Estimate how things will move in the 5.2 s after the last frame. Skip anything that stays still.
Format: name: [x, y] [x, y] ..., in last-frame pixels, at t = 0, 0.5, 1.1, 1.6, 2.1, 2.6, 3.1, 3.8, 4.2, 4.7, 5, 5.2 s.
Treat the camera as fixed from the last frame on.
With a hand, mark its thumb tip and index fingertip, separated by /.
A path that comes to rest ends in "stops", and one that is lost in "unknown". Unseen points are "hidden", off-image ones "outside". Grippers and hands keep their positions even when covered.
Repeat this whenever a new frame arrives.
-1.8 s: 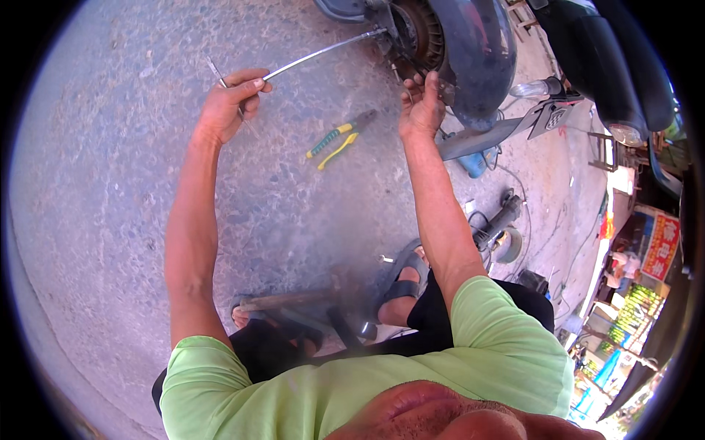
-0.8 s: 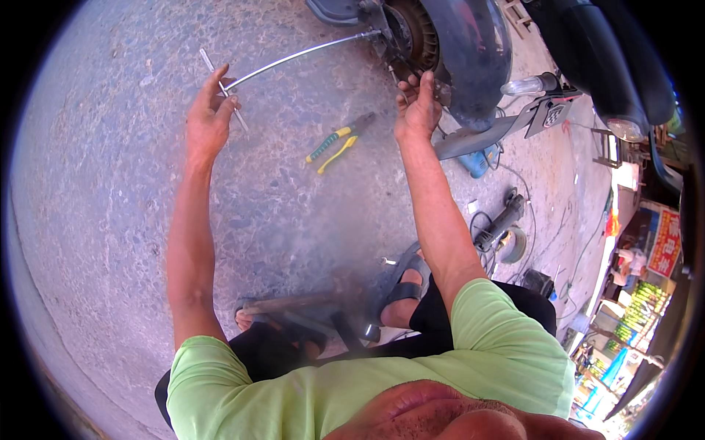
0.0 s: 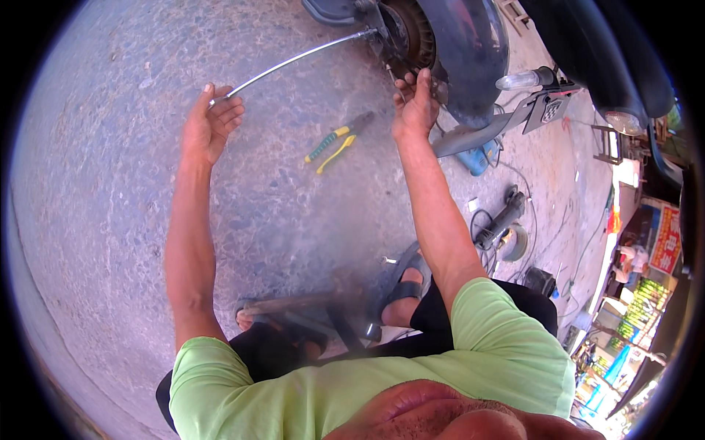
silver T-handle socket wrench: [283, 64] [287, 61] [290, 60] [268, 130] [277, 125] stops
left hand: [220, 94]/[231, 89] [230, 92]/[230, 85] [234, 81]/[239, 88] [217, 125]/[222, 134] [293, 101]/[291, 96] [427, 82]/[426, 87] [430, 82]/[424, 85] [432, 84]/[426, 89] [431, 84]/[424, 89] [431, 84]/[425, 91] [430, 84]/[428, 91] [425, 86]/[420, 93]
right hand: [423, 72]/[420, 76] [422, 71]/[419, 75] [422, 72]/[414, 75] [384, 150]/[382, 139] [480, 122]/[456, 118] [471, 110]/[449, 108] [466, 112]/[445, 107] [469, 113]/[442, 109] [464, 110]/[438, 104] [443, 104]/[440, 100] stops

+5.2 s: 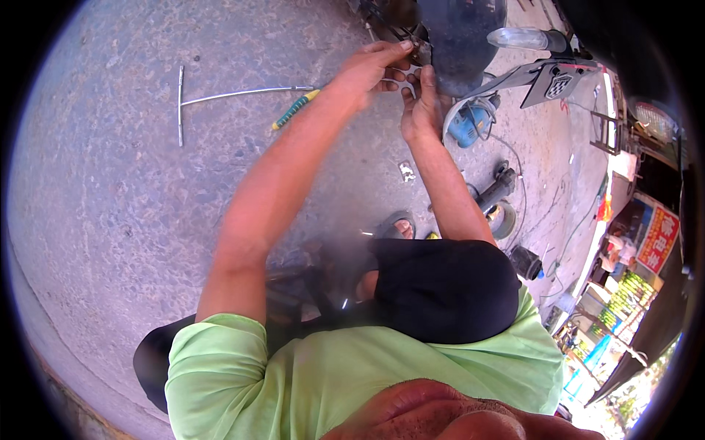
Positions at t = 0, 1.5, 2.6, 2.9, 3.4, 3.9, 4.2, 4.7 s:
small metal fender bracket: [423, 53] [427, 55] [427, 57] [428, 57] [430, 57] [429, 59] [446, 36] [439, 40]
left hand: [408, 46]/[403, 53] [413, 33]/[414, 45] [407, 33]/[414, 42] [408, 32]/[412, 42] [411, 32]/[414, 46] [404, 20]/[412, 48] [408, 1]/[425, 34] [411, 8]/[420, 34]
right hand: [425, 66]/[426, 67] [448, 78]/[437, 86] [443, 85]/[438, 83] [441, 86]/[436, 85] [452, 90]/[443, 86] [452, 91]/[443, 90] [456, 90]/[445, 89] [469, 87]/[460, 85]

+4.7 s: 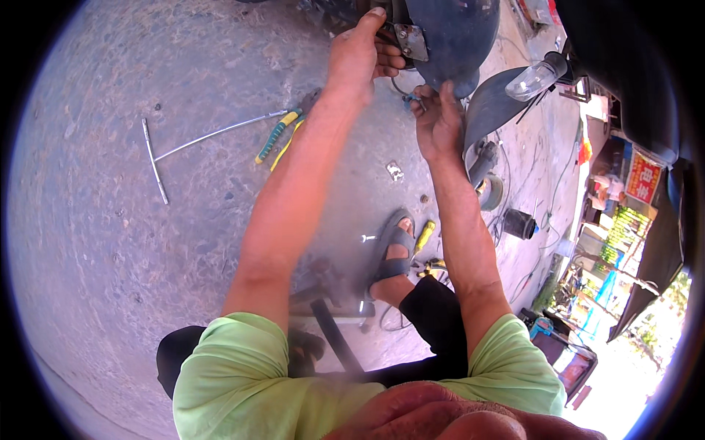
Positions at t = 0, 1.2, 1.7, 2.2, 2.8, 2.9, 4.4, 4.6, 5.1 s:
small metal fender bracket: [411, 42] [410, 42] [413, 43] [414, 43] [413, 43] [413, 43] [415, 43] [418, 37] [387, 32]
left hand: [379, 13]/[391, 38] [375, 20]/[390, 33] [400, 49]/[400, 53] [401, 47]/[400, 51] [400, 46]/[402, 51] [400, 45]/[402, 51] [410, 45]/[408, 53] [411, 43]/[412, 43] [386, 40]/[390, 42]
right hand: [446, 84]/[436, 82] [437, 86]/[426, 77] [451, 77]/[427, 54] [450, 79]/[424, 54] [447, 80]/[420, 60] [447, 80]/[420, 60] [430, 62]/[409, 58] [430, 56]/[412, 52] [412, 49]/[385, 49]

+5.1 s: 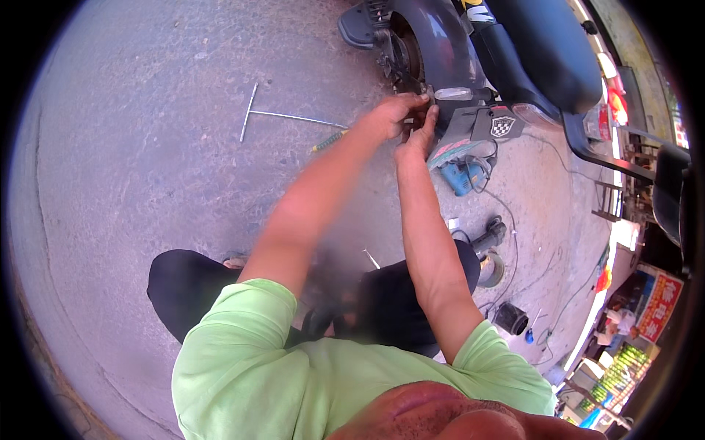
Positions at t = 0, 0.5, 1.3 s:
left hand: [425, 99]/[429, 102] [423, 96]/[428, 102] [418, 86]/[421, 76]
right hand: [438, 108]/[423, 105] [438, 105]/[423, 102] [444, 113]/[439, 116]

